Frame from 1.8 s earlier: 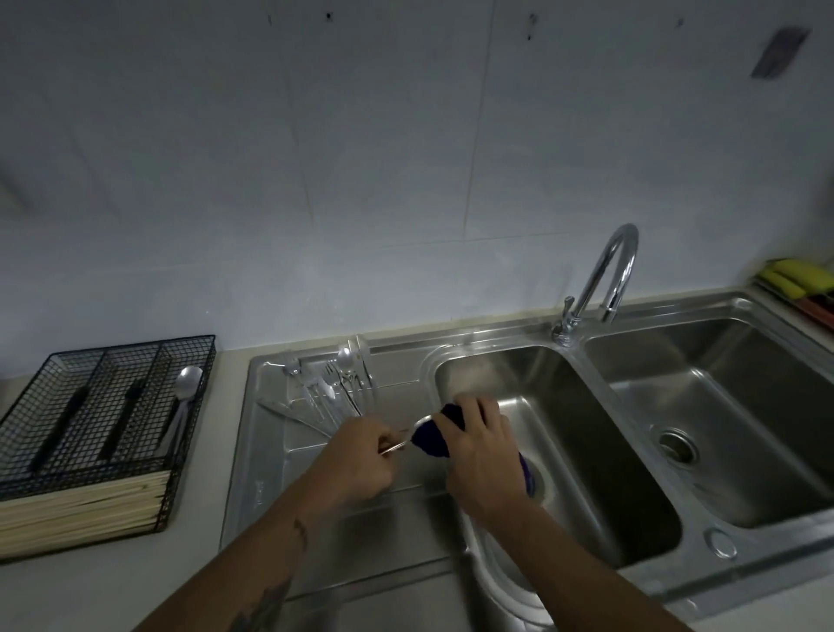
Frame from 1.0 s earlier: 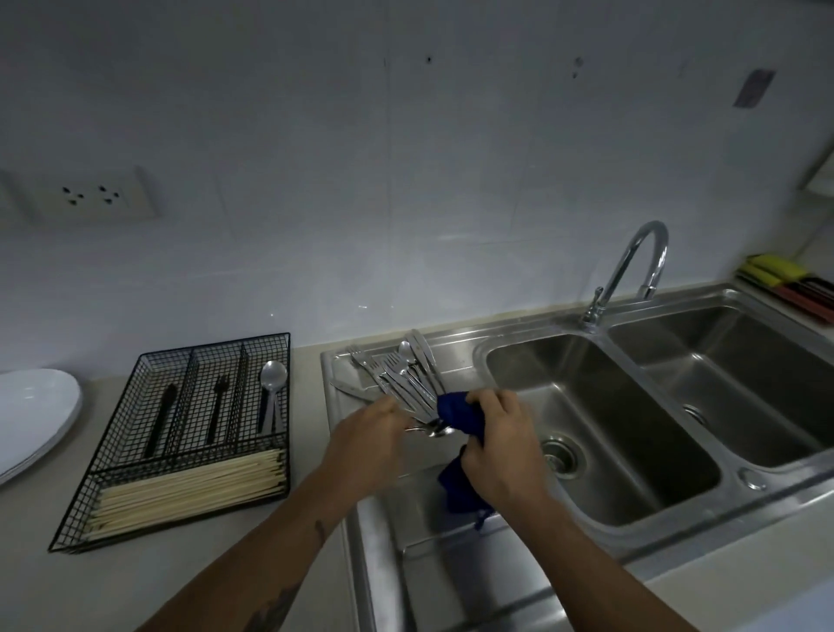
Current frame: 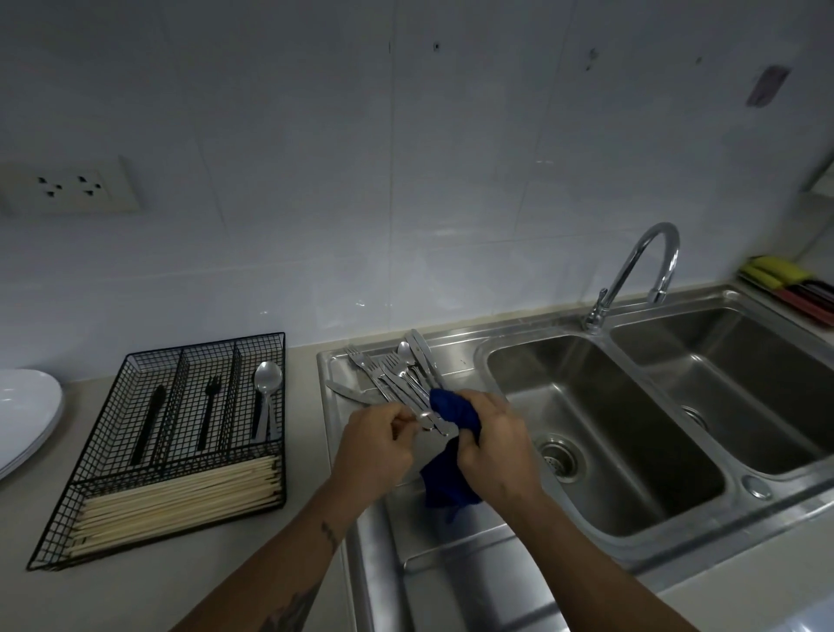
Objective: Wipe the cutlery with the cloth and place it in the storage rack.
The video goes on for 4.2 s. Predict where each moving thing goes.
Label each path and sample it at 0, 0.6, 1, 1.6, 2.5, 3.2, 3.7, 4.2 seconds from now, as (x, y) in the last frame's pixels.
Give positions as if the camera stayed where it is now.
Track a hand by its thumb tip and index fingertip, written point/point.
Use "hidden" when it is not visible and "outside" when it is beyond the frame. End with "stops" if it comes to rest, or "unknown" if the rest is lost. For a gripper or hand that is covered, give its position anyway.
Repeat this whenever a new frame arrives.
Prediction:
blue cloth: (452, 450) (440, 435) (453, 425) (468, 416) (441, 425) (367, 419) (382, 436) (379, 438)
silver spoon: (424, 420) (408, 409) (429, 418) (443, 420) (406, 420) (303, 393) (254, 380) (265, 397)
left hand: (416, 424)/(419, 425) (403, 418)/(406, 391) (411, 423)/(419, 407) (425, 403)/(438, 421) (387, 405)/(400, 416) (256, 390)/(270, 383) (235, 350)/(234, 354) (259, 387)/(252, 379)
right hand: (470, 433)/(451, 395) (455, 451)/(445, 406) (470, 457)/(462, 412) (486, 440)/(476, 400) (462, 458)/(444, 404) (394, 453)/(367, 398) (398, 465)/(380, 416) (396, 456)/(379, 409)

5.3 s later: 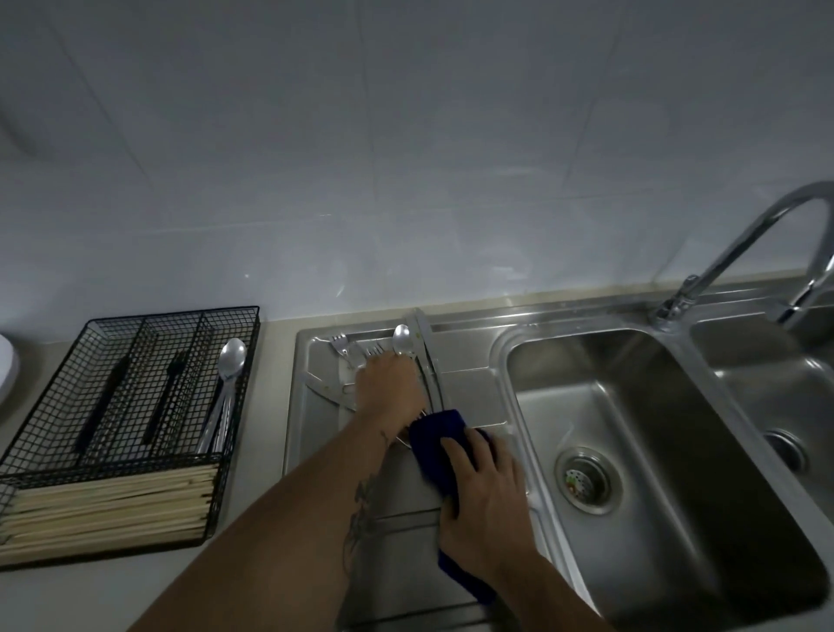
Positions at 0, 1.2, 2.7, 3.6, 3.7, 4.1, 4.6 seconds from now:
blue cloth: (440, 456) (461, 466) (386, 463) (410, 530) (444, 536) (443, 544) (431, 558)
silver spoon: (407, 357) (408, 363) (335, 465) (355, 504) (366, 512) (352, 518) (387, 508)
left hand: (408, 383)/(410, 385) (418, 381)/(413, 380) (330, 480)/(334, 490) (328, 512)/(328, 556) (330, 516)/(333, 556) (360, 533)/(346, 554) (387, 547)/(392, 511)
right hand: (448, 505)/(445, 443) (475, 509)/(463, 453) (416, 555)/(397, 461) (451, 590)/(423, 497) (479, 583)/(458, 489) (471, 572)/(441, 493) (459, 572)/(442, 495)

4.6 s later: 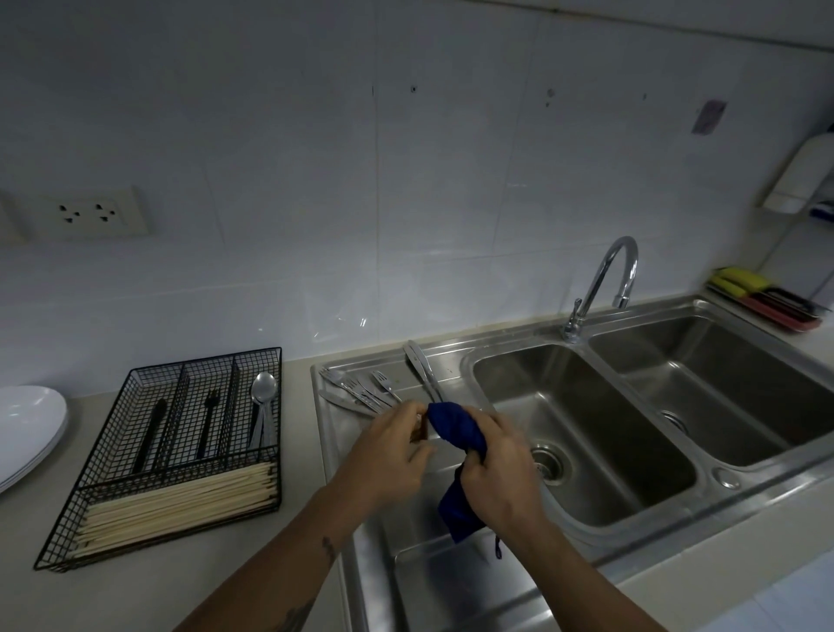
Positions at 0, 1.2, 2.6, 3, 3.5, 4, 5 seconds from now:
blue cloth: (459, 450) (458, 422) (404, 429) (355, 432) (370, 435) (390, 435) (449, 447)
silver spoon: (426, 427) (422, 421) (367, 427) (320, 412) (244, 397) (266, 402) (258, 411)
left hand: (434, 439)/(433, 419) (409, 427)/(414, 413) (358, 420)/(369, 414) (311, 409)/(317, 400) (228, 369)/(233, 383) (259, 391)/(260, 401) (377, 420)/(389, 413)
right hand: (477, 454)/(459, 409) (476, 453)/(464, 406) (427, 468)/(405, 411) (379, 464)/(357, 413) (396, 470)/(375, 420) (406, 452)/(387, 413) (470, 453)/(450, 414)

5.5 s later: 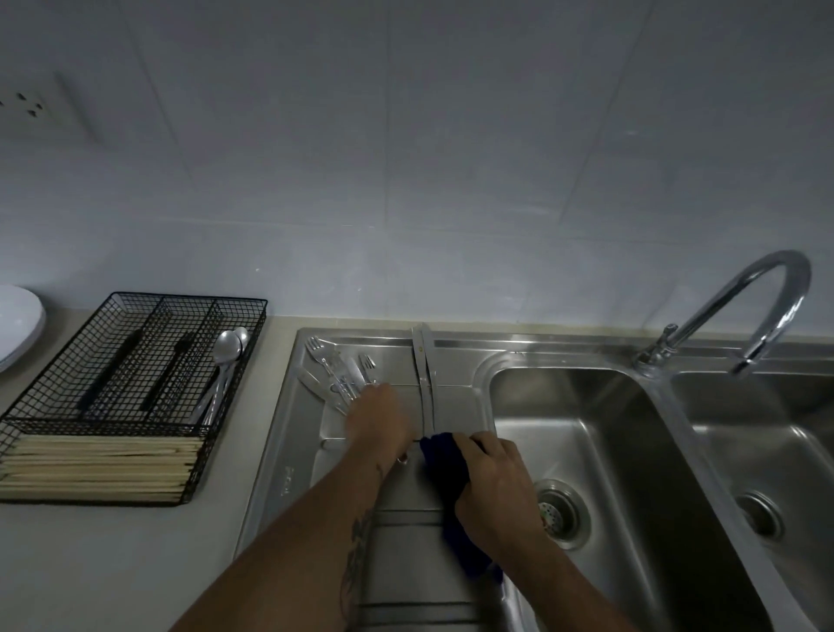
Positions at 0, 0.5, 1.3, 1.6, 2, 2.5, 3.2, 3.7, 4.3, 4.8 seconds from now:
blue cloth: (447, 480) (459, 481) (387, 430) (369, 445) (403, 473) (367, 470) (348, 508) (358, 454) (369, 457) (337, 466)
silver fork: (364, 381) (391, 382) (358, 431) (322, 443) (326, 446) (315, 449) (325, 442) stops
left hand: (393, 417)/(392, 409) (396, 409)/(393, 400) (330, 440)/(352, 433) (293, 455)/(305, 454) (267, 447)/(283, 458) (278, 456)/(276, 477) (295, 432)/(295, 422) (276, 454)/(283, 433) (298, 426)/(318, 432) (309, 435)/(324, 439)
right hand: (470, 487)/(452, 434) (482, 486)/(462, 436) (406, 486)/(393, 415) (385, 506)/(376, 431) (423, 520)/(427, 444) (378, 508)/(372, 435) (382, 489)/(382, 424) (358, 519)/(366, 437) (376, 491)/(384, 425) (344, 522)/(352, 436)

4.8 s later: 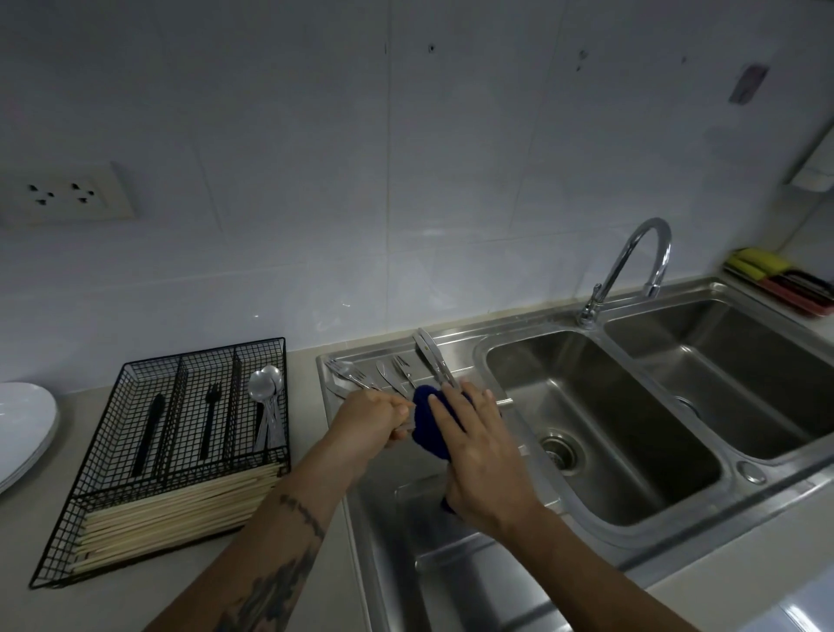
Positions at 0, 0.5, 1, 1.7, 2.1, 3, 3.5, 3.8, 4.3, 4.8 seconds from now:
blue cloth: (431, 422) (427, 421) (383, 440) (332, 433) (357, 423) (463, 432) (491, 429) (492, 412) (454, 386) (485, 404)
silver fork: (412, 413) (391, 409) (300, 422) (210, 397) (223, 401) (223, 422) stops
silver fork: (408, 377) (408, 377) (408, 377) (408, 377) (408, 377) (416, 388) (422, 385) (422, 380) (410, 396) (421, 412)
left hand: (401, 408)/(415, 406) (366, 398)/(375, 400) (268, 404)/(281, 409) (212, 381)/(219, 373) (228, 404)/(224, 376) (414, 381)/(417, 393) (428, 382)/(423, 378) (429, 378)/(424, 385) (394, 402)/(417, 400) (403, 417)/(419, 417)
right hand: (449, 461)/(437, 397) (446, 459)/(435, 405) (409, 494)/(392, 423) (352, 456)/(331, 408) (376, 436)/(359, 395) (479, 431)/(461, 397) (510, 429)/(491, 394) (510, 420)/(488, 382) (474, 423)/(457, 370) (505, 421)/(496, 369)

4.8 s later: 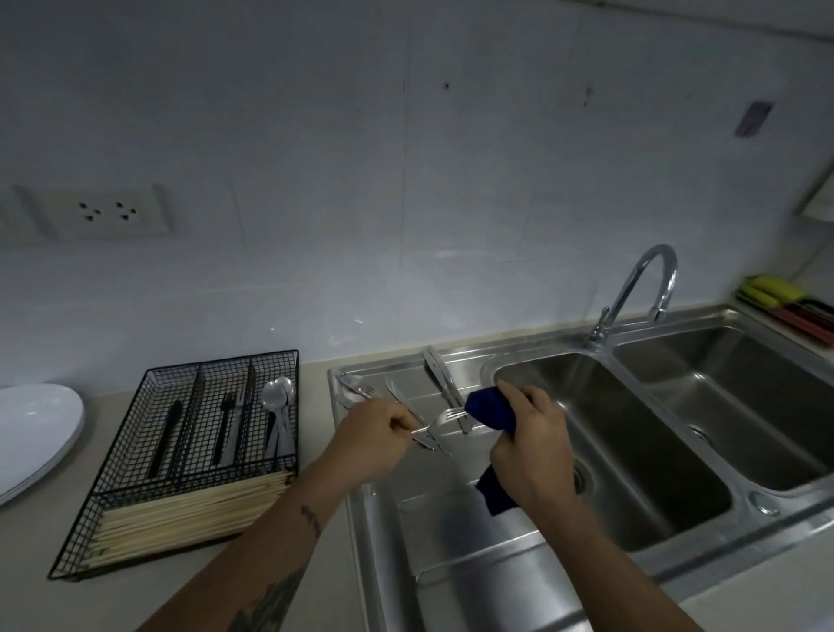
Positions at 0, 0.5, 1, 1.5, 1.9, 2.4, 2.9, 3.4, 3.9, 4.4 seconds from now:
blue cloth: (490, 420) (459, 438) (476, 442) (461, 488) (439, 442) (457, 435) (449, 431) (458, 447) (392, 438) (361, 448)
silver fork: (427, 426) (427, 446) (444, 445) (415, 453) (409, 436) (427, 428) (420, 428) (417, 449) (362, 420) (230, 408)
left hand: (409, 430)/(424, 430) (415, 445)/(427, 451) (441, 445)/(451, 458) (411, 437)/(413, 429) (409, 435)/(409, 422) (416, 433)/(417, 420) (410, 424)/(420, 415) (391, 454)/(401, 448) (348, 417)/(357, 415) (210, 377)/(225, 373)
right hand: (509, 438)/(501, 386) (479, 469)/(463, 422) (490, 462)/(474, 416) (486, 465)/(458, 427) (453, 468)/(444, 418) (474, 458)/(460, 413) (467, 471)/(456, 410) (482, 487)/(464, 426) (410, 476)/(396, 419) (385, 469)/(362, 424)

